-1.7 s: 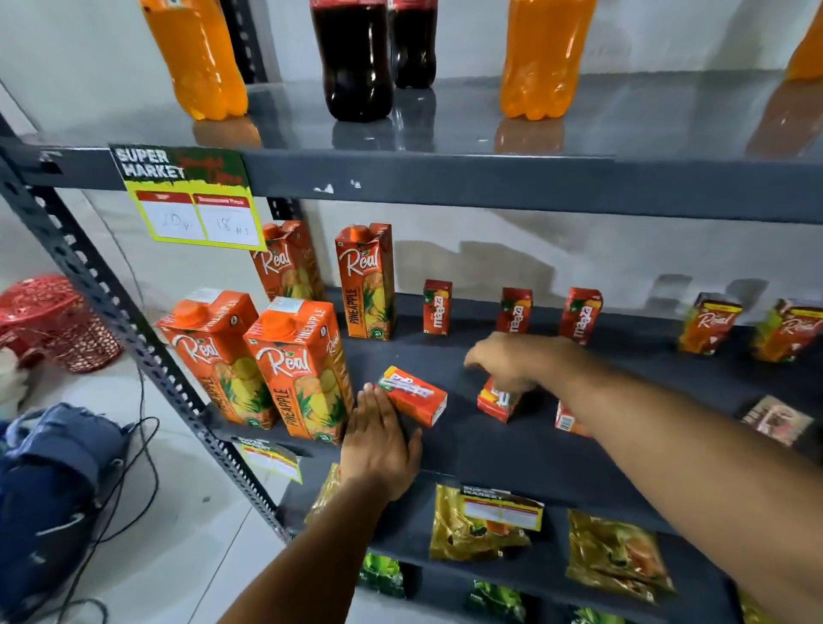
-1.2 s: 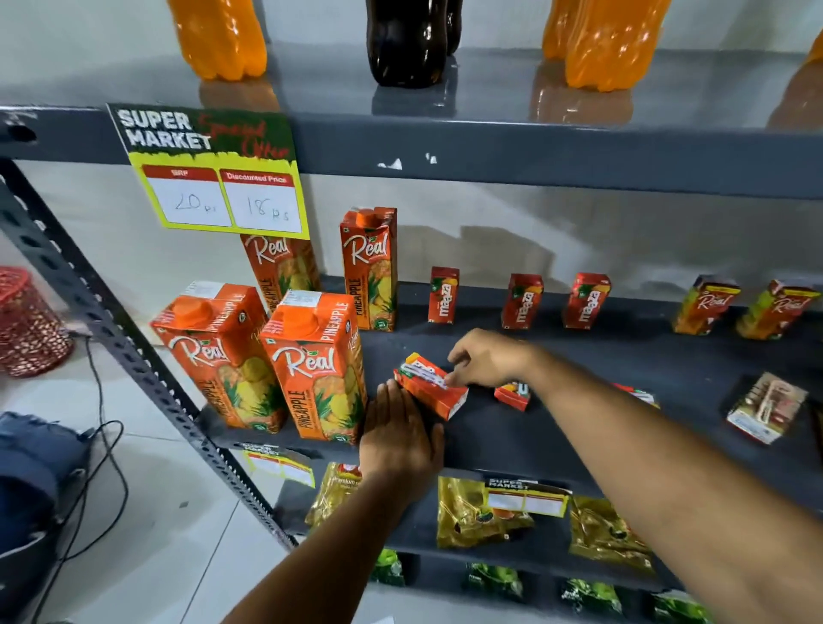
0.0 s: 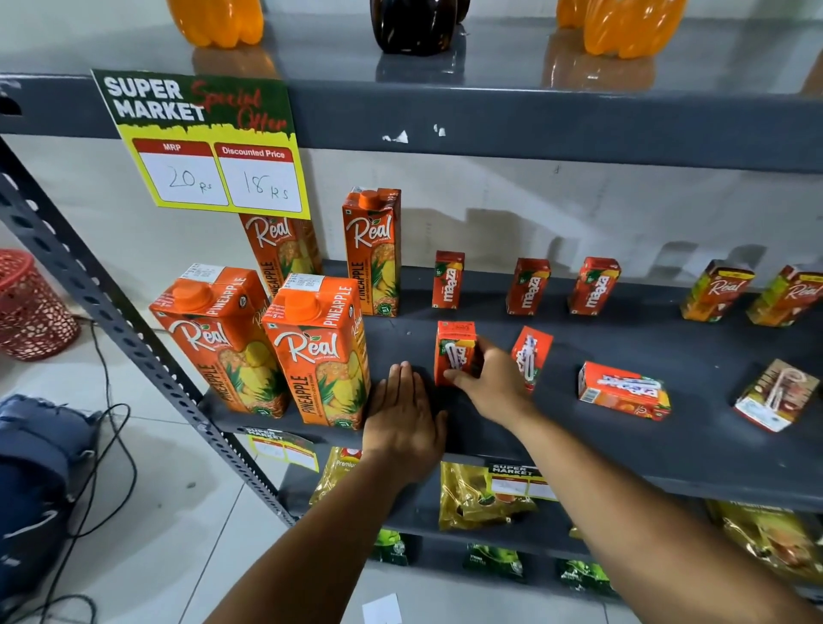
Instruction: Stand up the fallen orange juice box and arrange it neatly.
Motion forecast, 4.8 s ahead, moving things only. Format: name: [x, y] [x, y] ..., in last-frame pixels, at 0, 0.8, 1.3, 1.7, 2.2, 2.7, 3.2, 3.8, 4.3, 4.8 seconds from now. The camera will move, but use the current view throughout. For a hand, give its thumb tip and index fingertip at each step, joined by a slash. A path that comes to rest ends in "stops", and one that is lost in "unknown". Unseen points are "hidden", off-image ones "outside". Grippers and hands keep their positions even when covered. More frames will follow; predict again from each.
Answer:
small orange Maaza juice box: [530, 356] [530, 356] [530, 356] [530, 356] [541, 344] [534, 364] [532, 359] stops
small orange Maaza juice box: [624, 390] [624, 390] [624, 390] [624, 390] [624, 390] [624, 390] [624, 390] [624, 390] [645, 384] [641, 371]
left hand: [441, 406]/[412, 366] [441, 405]/[412, 366] [442, 407]/[412, 367] [442, 407]/[412, 368] [441, 407]/[412, 368] [442, 408]/[410, 371] [442, 409]/[410, 371] [462, 440]/[436, 400] [591, 435]/[562, 392] [591, 438]/[558, 393]
right hand: [444, 371]/[456, 344] [463, 352]/[438, 313] [435, 304]/[480, 299] [486, 365]/[535, 365] [566, 358]/[556, 323] [536, 358]/[515, 343] [521, 348]/[553, 334] [633, 396]/[621, 343] [670, 400]/[655, 370] [660, 353]/[613, 335]

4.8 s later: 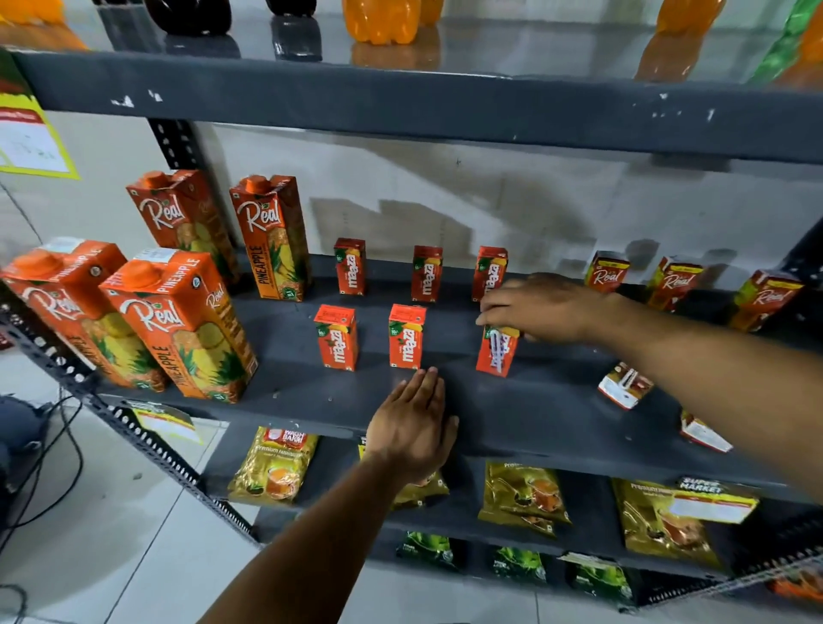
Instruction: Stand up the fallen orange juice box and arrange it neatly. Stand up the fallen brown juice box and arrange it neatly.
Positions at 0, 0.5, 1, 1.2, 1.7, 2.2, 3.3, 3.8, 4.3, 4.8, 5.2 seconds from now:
small brown Real juice box: [626, 383] [626, 383] [626, 383] [626, 383] [626, 383] [628, 372] [631, 355] stops
small brown Real juice box: [705, 432] [705, 432] [705, 432] [705, 432] [705, 432] [705, 432] [705, 432] [705, 432] [719, 369] [717, 366] [705, 366]
left hand: [453, 412]/[437, 373] [454, 413]/[438, 375] [452, 412]/[437, 373] [454, 414]/[438, 376] [589, 429]/[561, 388] [605, 426]/[562, 385] stops
right hand: [518, 332]/[480, 316] [491, 345]/[499, 313] [502, 302]/[535, 285] [610, 323]/[612, 304] [689, 377]/[661, 355] [633, 381]/[618, 359] [652, 346]/[628, 328] [728, 368]/[687, 354] [704, 390]/[720, 365] [699, 354]/[751, 342] [711, 369]/[708, 332]

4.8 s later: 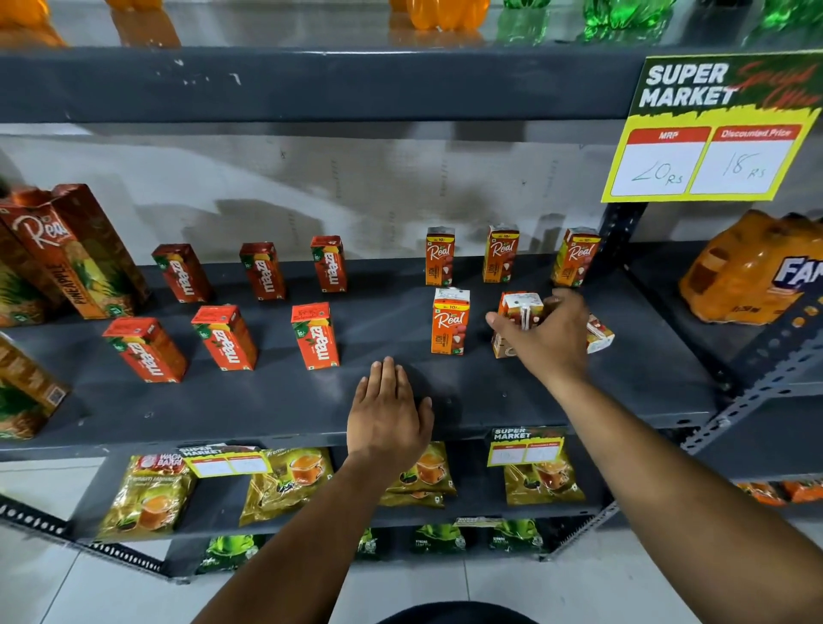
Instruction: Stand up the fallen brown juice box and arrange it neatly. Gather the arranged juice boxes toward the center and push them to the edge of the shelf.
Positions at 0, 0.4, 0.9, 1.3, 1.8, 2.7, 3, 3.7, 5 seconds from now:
small brown Real juice box: [450, 322] [450, 322] [450, 322] [450, 322] [450, 322] [450, 322] [450, 322] [450, 322] [492, 334]
small brown Real juice box: [517, 322] [514, 323] [509, 326] [511, 320] [511, 320] [511, 320] [511, 320] [511, 320] [529, 335]
small brown Real juice box: [595, 333] [595, 333] [595, 333] [570, 321] [577, 303] [581, 326] [579, 322] [582, 324] [564, 331]
left hand: [425, 394]/[395, 362] [425, 394]/[395, 362] [425, 394]/[395, 361] [425, 395]/[395, 361] [424, 395]/[394, 361] [424, 395]/[395, 361] [425, 395]/[394, 362] [445, 381]/[406, 337] [518, 365]/[494, 332]
right hand: [494, 313]/[547, 295] [512, 326]/[513, 292] [514, 298]/[489, 292] [560, 340]/[598, 336] [564, 326]/[583, 321] [611, 308]/[560, 288] [582, 320]/[580, 277] [620, 365]/[626, 293] [530, 369]/[534, 334]

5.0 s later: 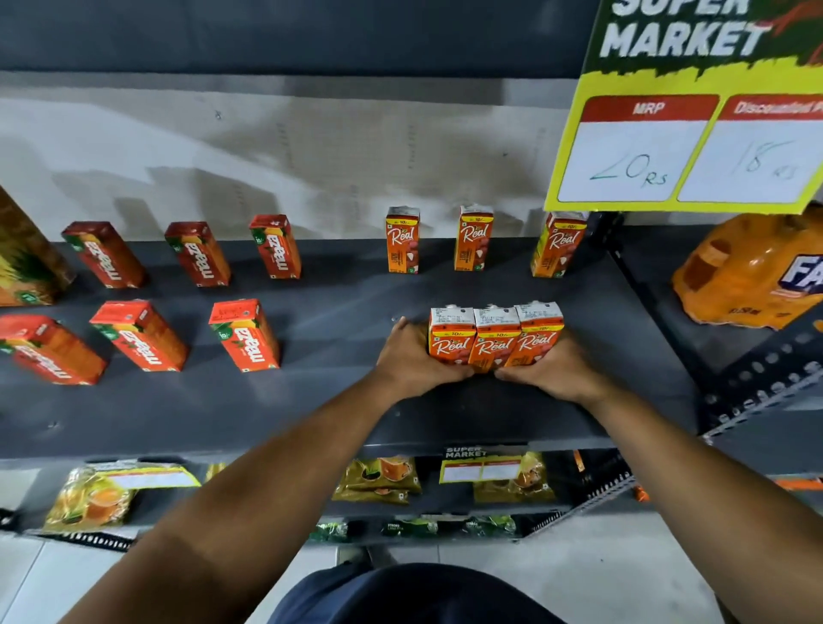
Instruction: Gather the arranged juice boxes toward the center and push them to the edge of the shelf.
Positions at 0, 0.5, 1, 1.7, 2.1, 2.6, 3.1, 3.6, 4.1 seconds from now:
small orange Maaza juice box: [49, 350] [49, 350] [49, 350] [49, 350] [49, 350] [71, 346] [112, 339] [90, 395] [95, 395]
small orange Maaza juice box: [139, 336] [139, 336] [139, 336] [139, 336] [139, 336] [139, 336] [134, 338] [118, 399] [123, 396]
small orange Maaza juice box: [246, 335] [246, 335] [246, 335] [246, 335] [246, 335] [246, 331] [186, 340] [181, 396] [184, 391]
small brown Real juice box: [451, 337] [466, 377] stops
small brown Real juice box: [494, 338] [512, 379] [512, 381] [514, 383] [514, 383] [514, 383] hidden hidden hidden
small brown Real juice box: [535, 335] [555, 372] [556, 376] [561, 382] [561, 382] [561, 382] hidden hidden hidden
left hand: [478, 374]/[457, 332] [496, 424]/[471, 373] [496, 423]/[469, 372] [390, 465]/[365, 385] [81, 394]/outside [98, 388]/[87, 343] [133, 374]/[121, 334] [100, 449]/[104, 388] [108, 444]/[107, 382]
right hand: [492, 378]/[501, 337] [515, 425]/[527, 390] [515, 427]/[525, 387] [579, 483]/[585, 440] [357, 489]/[354, 439] [225, 370]/[248, 331] [169, 383]/[179, 340] [149, 448]/[173, 400] [153, 445]/[177, 397]

